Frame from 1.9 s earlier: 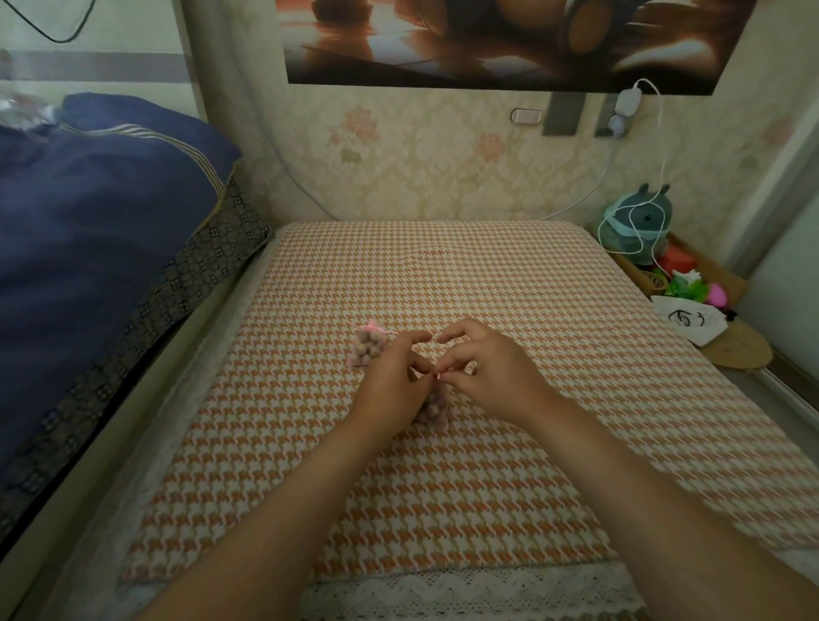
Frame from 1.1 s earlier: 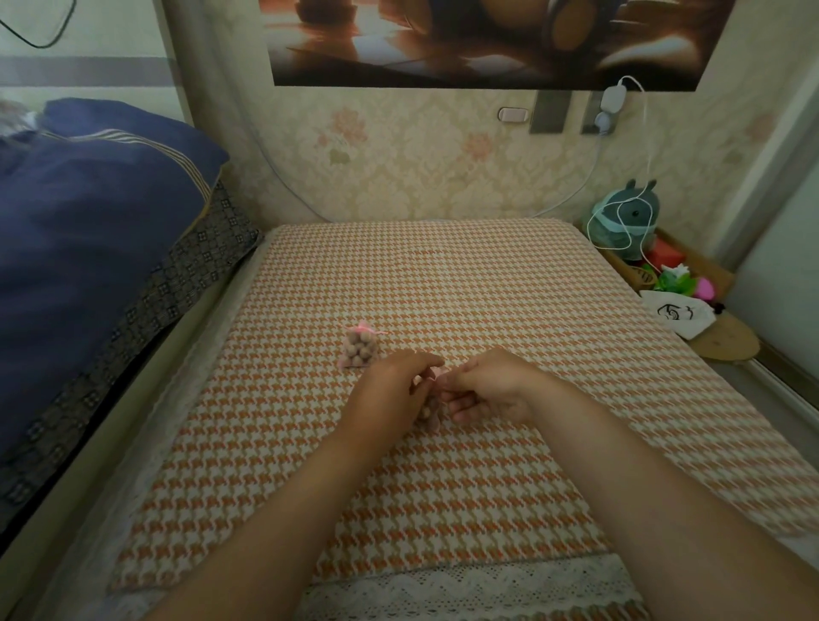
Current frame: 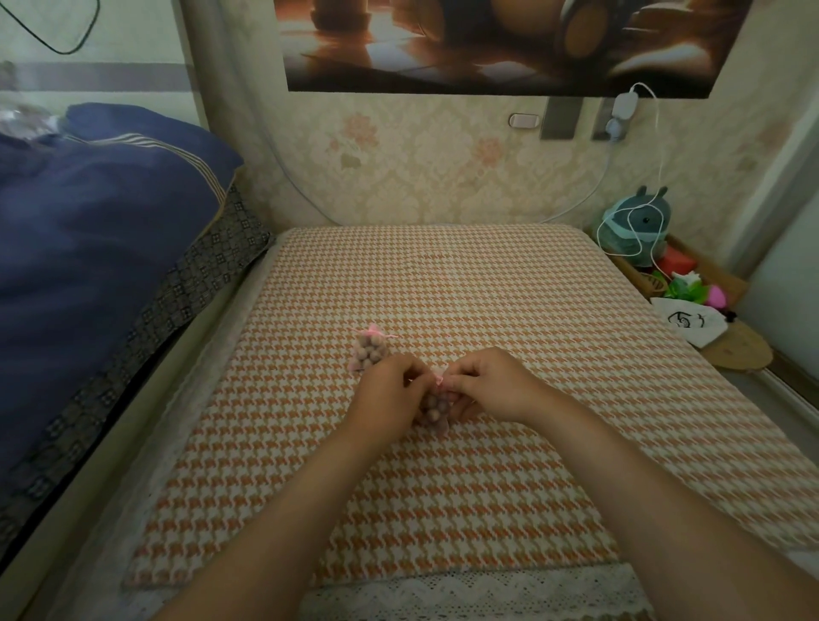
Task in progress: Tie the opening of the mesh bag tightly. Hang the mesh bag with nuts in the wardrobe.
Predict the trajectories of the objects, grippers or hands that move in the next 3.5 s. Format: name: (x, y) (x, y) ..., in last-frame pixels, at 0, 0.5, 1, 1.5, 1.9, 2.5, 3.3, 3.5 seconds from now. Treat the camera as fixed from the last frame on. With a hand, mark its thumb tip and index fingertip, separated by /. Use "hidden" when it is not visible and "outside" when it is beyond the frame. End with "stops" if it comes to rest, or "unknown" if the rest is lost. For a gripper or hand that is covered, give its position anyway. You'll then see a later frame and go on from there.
pink mesh bag of nuts: (436, 405) (435, 407) (436, 402) (437, 402) (437, 403) (437, 392) (511, 382) (509, 370)
pink mesh bag of nuts: (370, 350) (370, 350) (370, 350) (370, 350) (370, 350) (375, 347) (443, 380) (447, 377)
left hand: (432, 375)/(433, 381) (433, 380)/(431, 388) (412, 383)/(410, 393) (414, 380)/(411, 399) (412, 381)/(410, 398) (384, 368)/(385, 341) (461, 384)/(429, 342) (456, 381)/(456, 386)
right hand: (446, 379)/(439, 392) (444, 386)/(441, 395) (458, 388)/(459, 404) (454, 391)/(456, 401) (457, 383)/(460, 403) (411, 421)/(435, 365) (494, 376)/(528, 344) (486, 378)/(506, 392)

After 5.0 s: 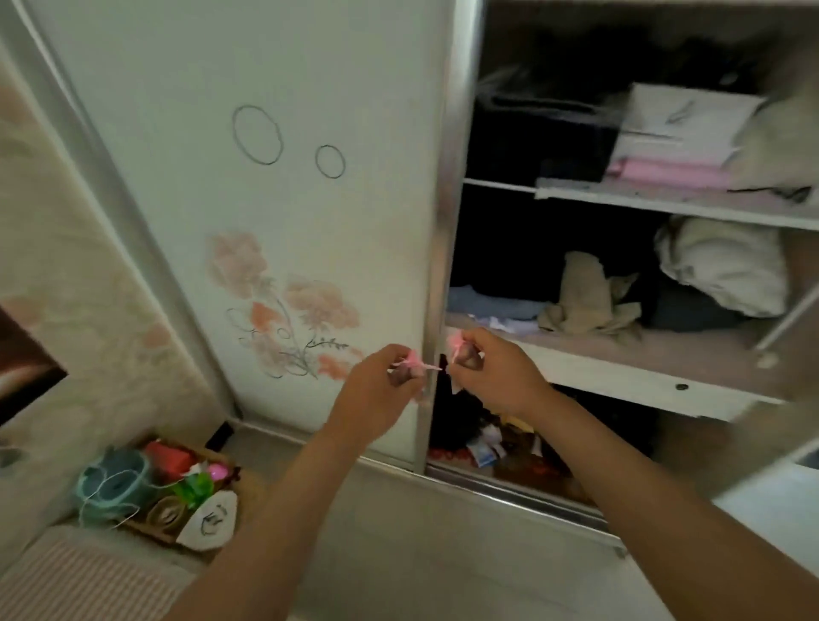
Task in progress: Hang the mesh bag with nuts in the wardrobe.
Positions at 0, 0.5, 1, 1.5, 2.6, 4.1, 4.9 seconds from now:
pink mesh bag of nuts: (465, 353) (721, 336) (760, 360) (727, 362) (764, 369) (775, 370) (775, 370)
pink mesh bag of nuts: (404, 370) (675, 321) (716, 336) hidden (682, 342) (702, 336) outside
left hand: (416, 386)/(414, 372) (692, 326)/(689, 321) (727, 339)/(724, 337) (706, 338)/(705, 332) (784, 350)/(789, 356) (713, 339)/(704, 343) outside
right hand: (449, 367)/(455, 354) (716, 346)/(722, 337) (756, 351)/(760, 350) (738, 350)/(731, 351) (775, 385)/(775, 362) (703, 339)/(710, 334) outside

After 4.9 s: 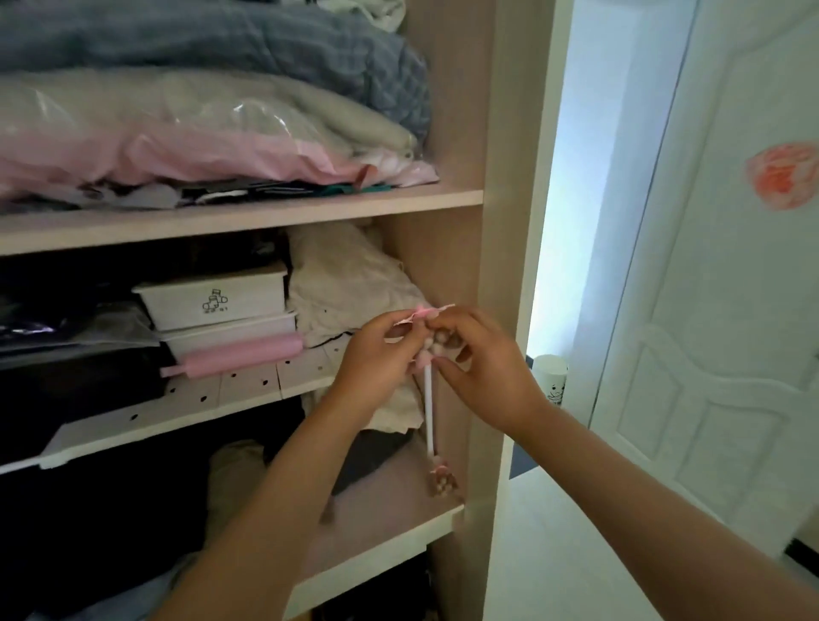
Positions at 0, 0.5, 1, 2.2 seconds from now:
pink mesh bag of nuts: (430, 337) (438, 160) (433, 159) (428, 154)
left hand: (427, 318)/(430, 309) (430, 167)/(436, 131) (430, 203)/(437, 161) (430, 191)/(447, 153)
right hand: (435, 357)/(431, 321) (438, 177)/(438, 152) (445, 178)/(436, 160) (449, 202)/(430, 157)

